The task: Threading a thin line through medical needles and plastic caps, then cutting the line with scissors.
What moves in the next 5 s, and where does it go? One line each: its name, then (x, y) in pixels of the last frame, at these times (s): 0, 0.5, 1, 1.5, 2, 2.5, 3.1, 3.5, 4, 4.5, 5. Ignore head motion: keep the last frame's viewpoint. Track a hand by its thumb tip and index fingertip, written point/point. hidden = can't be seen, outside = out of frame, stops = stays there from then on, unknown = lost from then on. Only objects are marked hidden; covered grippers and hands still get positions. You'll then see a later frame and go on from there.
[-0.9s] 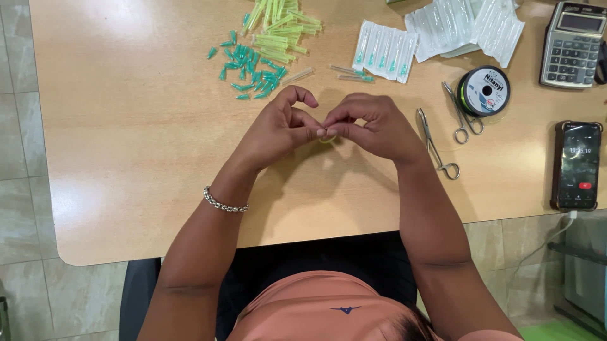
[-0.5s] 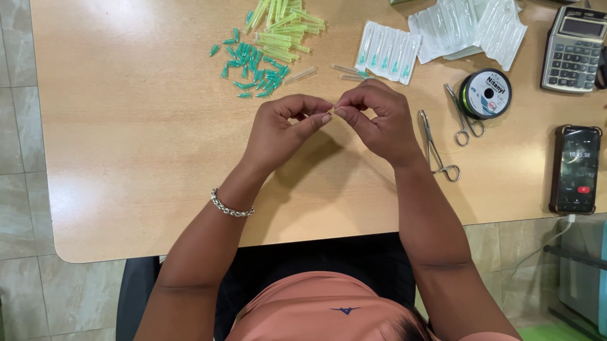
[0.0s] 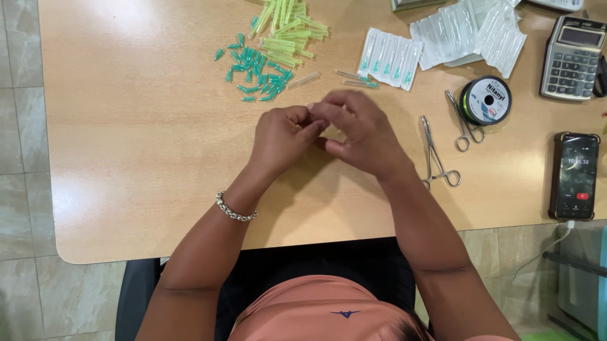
thin yellow-green line: (316, 125) (317, 119) (338, 106) (348, 96) (336, 101) (335, 103) (333, 107) (334, 112) (336, 105) (338, 114) (334, 114)
clear plastic needle cap: (304, 80) (304, 80) (308, 81) (333, 94) (327, 103) (328, 105) (327, 108) (329, 112) (329, 106) (331, 114) hidden
left hand: (321, 125)/(318, 125) (317, 125)/(317, 121) (310, 99)/(308, 87) (329, 97)/(331, 91) (329, 105)/(336, 98) (329, 108)/(336, 104) (327, 112)/(327, 100) (329, 114)/(330, 102) (326, 109)/(336, 100) (331, 116)/(332, 118) (331, 118)/(332, 119)
right hand: (311, 135)/(315, 106) (323, 121)/(320, 117) (343, 104)/(341, 102) (358, 95)/(356, 92) (346, 98)/(344, 97) (344, 98)/(340, 98) (340, 101)/(336, 101) (333, 114)/(332, 102) (342, 105)/(342, 95) (336, 120)/(340, 106) (332, 119)/(333, 110)

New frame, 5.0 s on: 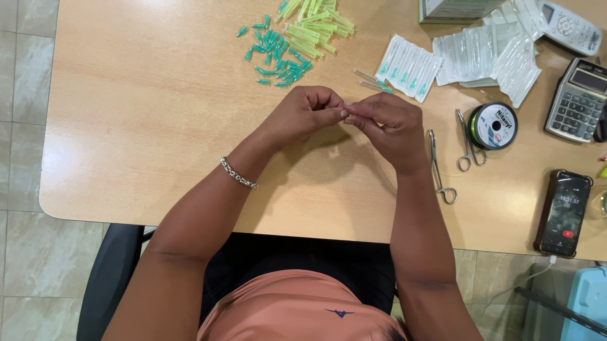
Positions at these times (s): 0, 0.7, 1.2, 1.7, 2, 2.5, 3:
clear plastic needle cap: hidden hidden hidden hidden (346, 109) (344, 108) (330, 76)
left hand: (343, 114)/(344, 116) (343, 111)/(343, 113) (347, 108)/(352, 109) (342, 110)/(353, 92) (346, 114)/(352, 95) (346, 112)/(348, 90) (329, 79)/(331, 73)
right hand: (344, 115)/(347, 106) (351, 112)/(352, 107) (351, 108)/(355, 104) (351, 109)/(352, 104) (355, 105)/(363, 95) (350, 107)/(353, 102) (393, 87)/(392, 82)

